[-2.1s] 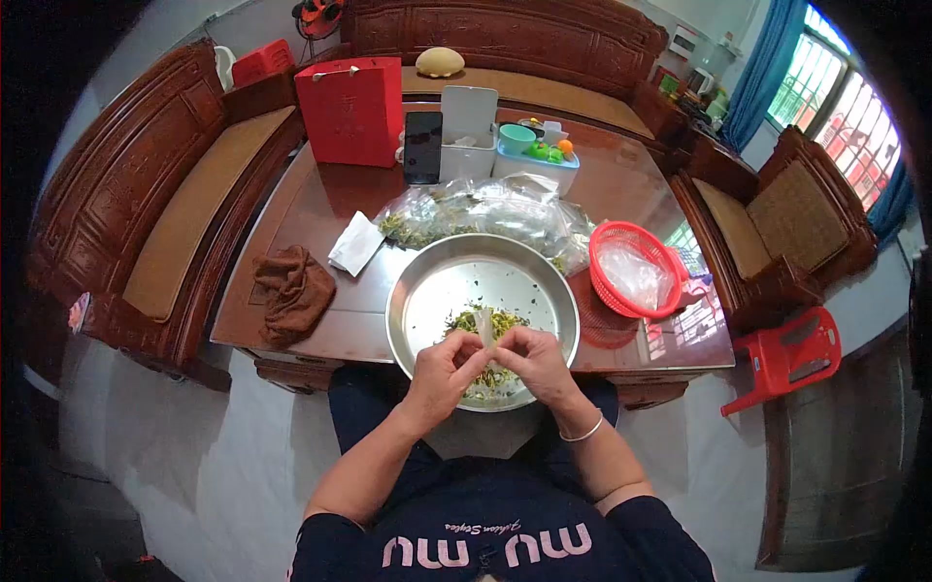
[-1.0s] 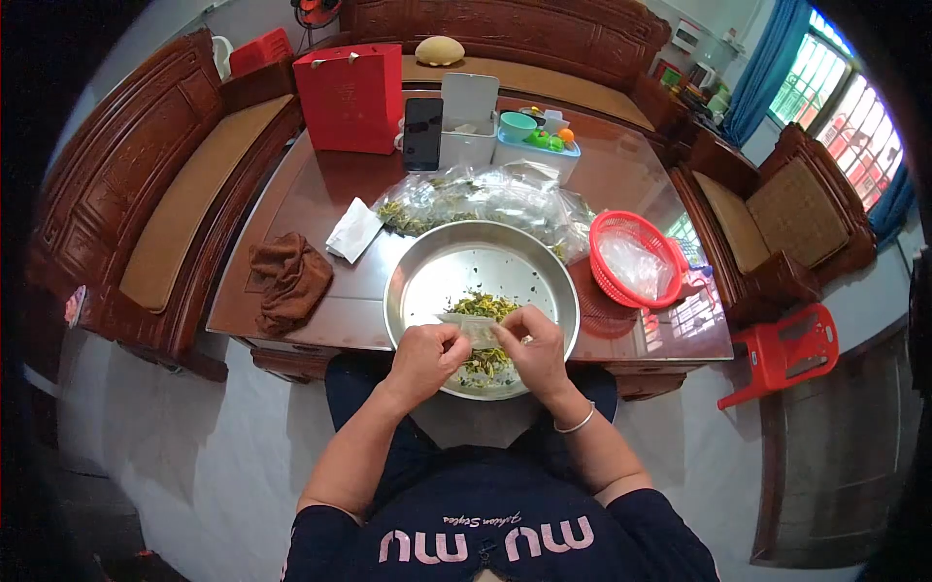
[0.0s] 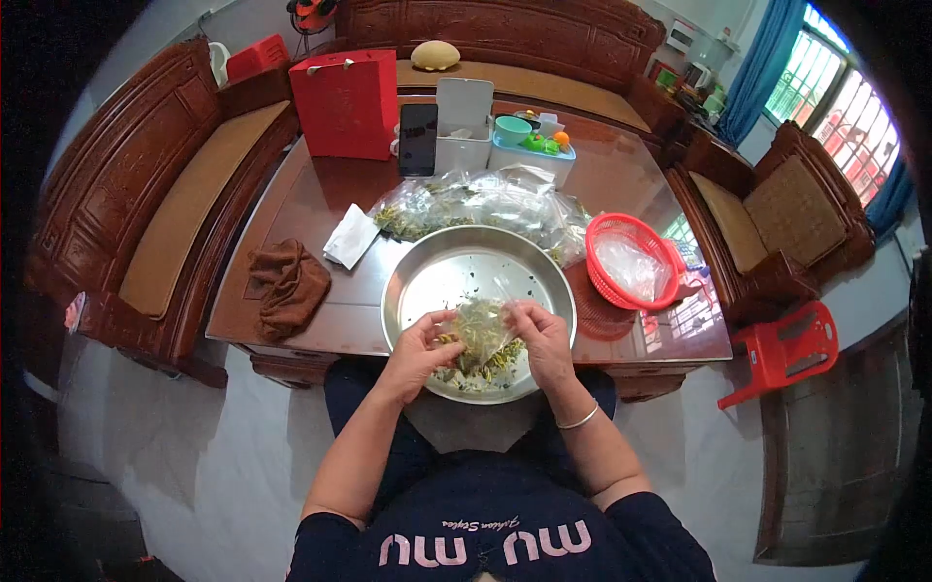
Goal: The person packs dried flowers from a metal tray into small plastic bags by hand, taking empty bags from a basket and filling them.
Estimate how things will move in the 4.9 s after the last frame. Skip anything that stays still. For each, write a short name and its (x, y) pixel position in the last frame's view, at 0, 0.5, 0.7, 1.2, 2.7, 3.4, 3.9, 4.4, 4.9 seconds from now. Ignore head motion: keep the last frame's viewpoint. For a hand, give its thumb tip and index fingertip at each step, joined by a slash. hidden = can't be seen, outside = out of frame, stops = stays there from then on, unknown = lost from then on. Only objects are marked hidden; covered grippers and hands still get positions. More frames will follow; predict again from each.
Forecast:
small clear plastic bag: (479, 329) (469, 325) (475, 316) (475, 316) (482, 316) (477, 316) (463, 322) (504, 313) (576, 254)
left hand: (460, 344)/(454, 314) (438, 325)/(431, 298) (447, 307)/(439, 279) (450, 306)/(450, 283) (455, 319)/(457, 305) (456, 318)/(462, 303) (451, 316)/(458, 304) (330, 325)/(327, 314) (355, 376)/(339, 366)
right hand: (510, 320)/(506, 320) (500, 322)/(497, 320) (498, 321)/(496, 319) (492, 321)/(491, 322) (492, 322)/(487, 314) (495, 316)/(488, 301) (494, 324)/(492, 311) (544, 313)/(540, 297) (594, 281)/(603, 260)

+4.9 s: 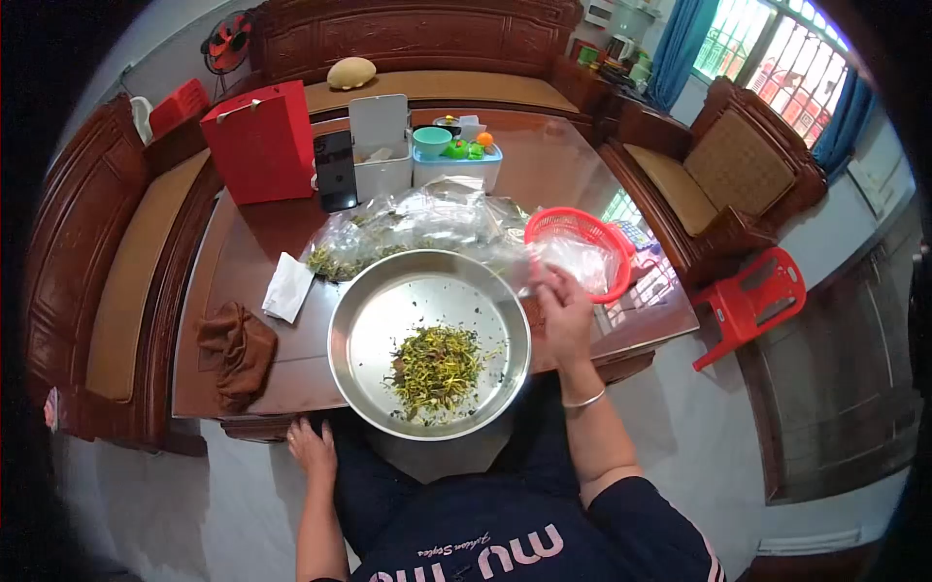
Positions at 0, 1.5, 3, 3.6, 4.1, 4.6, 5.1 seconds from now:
small clear plastic bag: hidden hidden hidden hidden (448, 227) (442, 275) (408, 369)
left hand: (322, 428)/(305, 422) (323, 425)/(305, 420) (322, 422)/(303, 416) (322, 422)/(304, 418) (321, 422)/(303, 417) (295, 425)/(284, 420) (417, 376)/(423, 372)
right hand: (540, 293)/(546, 268) (474, 434)/(423, 410) (409, 84)/(406, 101) (465, 226)/(467, 214) (447, 222)/(451, 215) (459, 276)/(452, 274) (424, 384)/(432, 385)

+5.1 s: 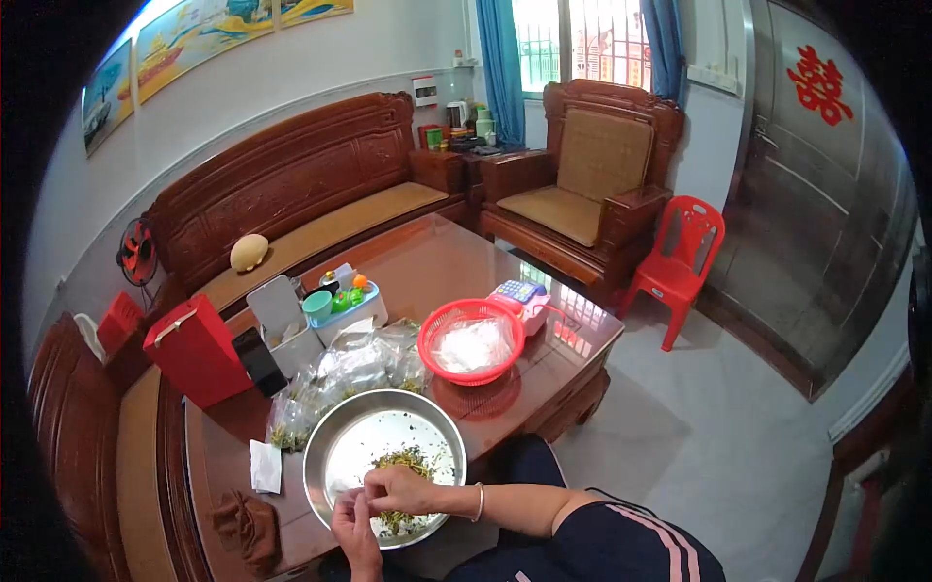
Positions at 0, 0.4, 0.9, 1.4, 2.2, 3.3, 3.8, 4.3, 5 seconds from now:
small clear plastic bag: (354, 496) (358, 500) (350, 496) (355, 494) (374, 499) (359, 465) (373, 479) (379, 469) (404, 470)
left hand: (360, 499)/(366, 495) (360, 501)/(376, 508) (359, 508)/(366, 515) (357, 506)/(355, 517) (340, 498)/(357, 490) (346, 479)/(344, 475) (339, 484)/(334, 475) (365, 486)/(379, 483) (368, 486)/(372, 481)
right hand: (372, 503)/(379, 501) (372, 504)/(380, 505) (376, 491)/(376, 486) (381, 518)/(383, 511) (372, 460)/(372, 462) (386, 457)/(378, 459) (385, 458)/(379, 459) (377, 466)/(366, 466) (380, 470)/(376, 475)

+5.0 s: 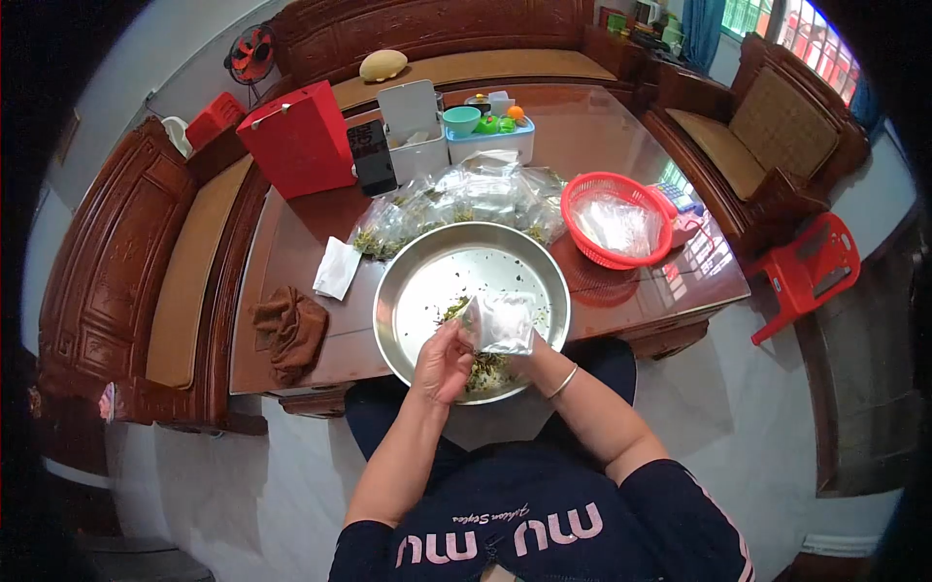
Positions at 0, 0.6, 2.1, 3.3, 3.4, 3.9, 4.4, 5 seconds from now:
small clear plastic bag: (501, 322) (479, 303) (451, 297) (453, 295) (457, 294) (453, 279) (440, 298) (625, 215)
left hand: (454, 325)/(460, 320) (445, 326)/(449, 322) (437, 318)/(444, 316) (427, 320)/(434, 313) (425, 319)/(432, 312) (434, 320)/(441, 294) (432, 320)/(441, 306) (388, 327)/(397, 316)
right hand: (474, 311)/(466, 315) (498, 294)/(500, 294) (468, 278)/(469, 274) (474, 273)/(475, 272) (476, 270)/(479, 269) (474, 263)/(476, 263) (457, 278)/(458, 275) (646, 197)/(641, 197)

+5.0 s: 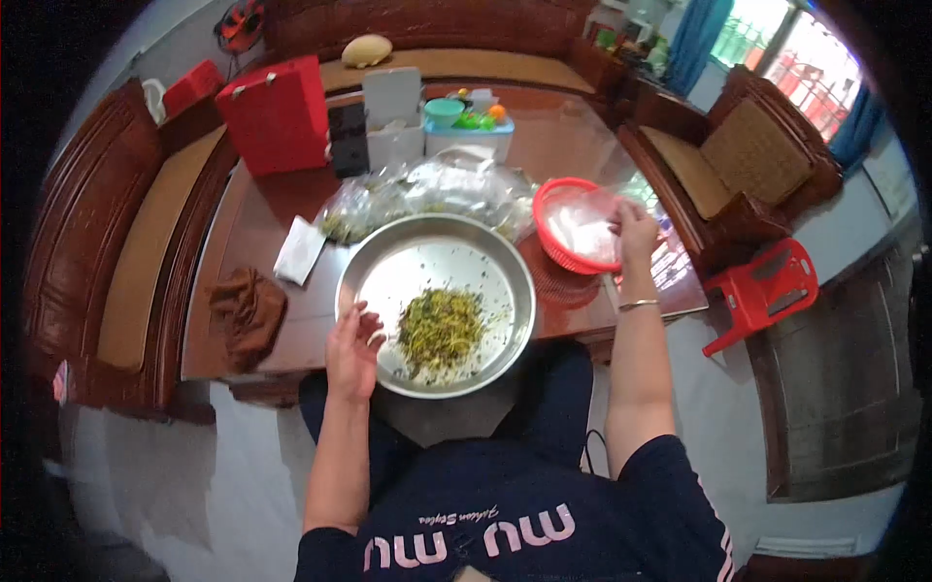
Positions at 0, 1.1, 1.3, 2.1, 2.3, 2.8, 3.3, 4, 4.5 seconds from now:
left hand: (355, 313)/(364, 303) (319, 317)/(322, 311) (303, 353)/(310, 347) (393, 434)/(389, 436) (397, 433)/(395, 437) (352, 396)/(352, 382) (383, 357)/(369, 327) (381, 358)/(374, 331) (383, 348)/(375, 325)
right hand: (620, 207)/(615, 206) (449, 341)/(441, 330) (442, 342)/(436, 330) (446, 360)/(437, 349) (450, 357)/(445, 347) (456, 338)/(451, 328) (481, 212)/(481, 199) (477, 199)/(482, 196) (483, 205)/(480, 219)

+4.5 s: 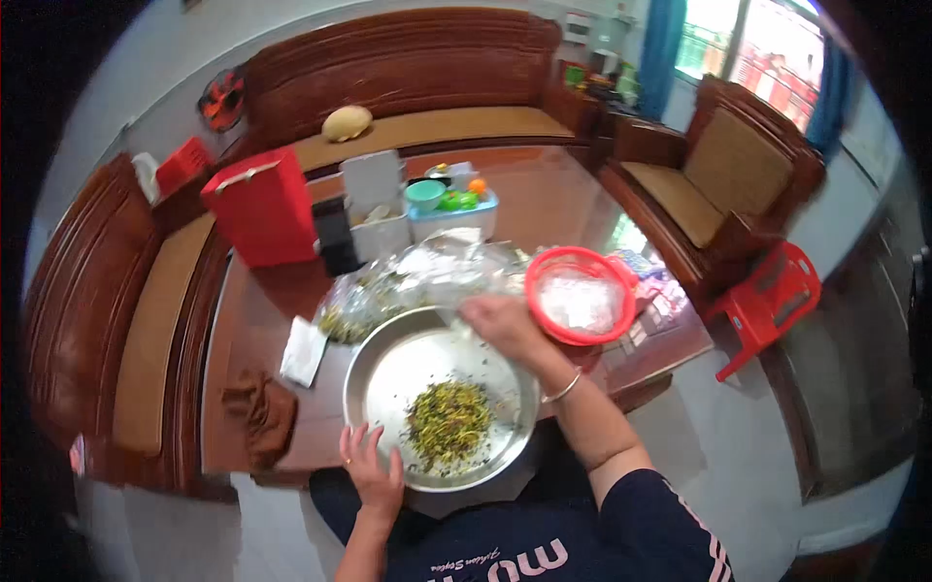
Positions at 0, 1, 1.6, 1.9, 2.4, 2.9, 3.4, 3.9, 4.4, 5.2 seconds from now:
small clear plastic bag: (457, 316) (427, 415) (427, 416) (431, 411) (428, 421) (424, 423) (423, 431) (424, 440) (429, 447) (422, 411)
left hand: (394, 452)/(384, 432) (429, 425)/(433, 432) (430, 430)/(439, 431) (428, 426)/(439, 429) (425, 434)/(427, 444) (428, 436)/(429, 451) (409, 436)/(409, 442) (427, 447)/(429, 446) (383, 426)/(419, 421) (399, 435)/(397, 421)
right hand: (471, 310)/(471, 321) (446, 438)/(456, 436) (441, 449)/(453, 442) (444, 444)/(453, 438) (454, 427)/(466, 426) (448, 444)/(450, 436) (448, 460)/(457, 457) (433, 482)/(445, 475) (432, 401)/(428, 411) (452, 384)/(445, 385)

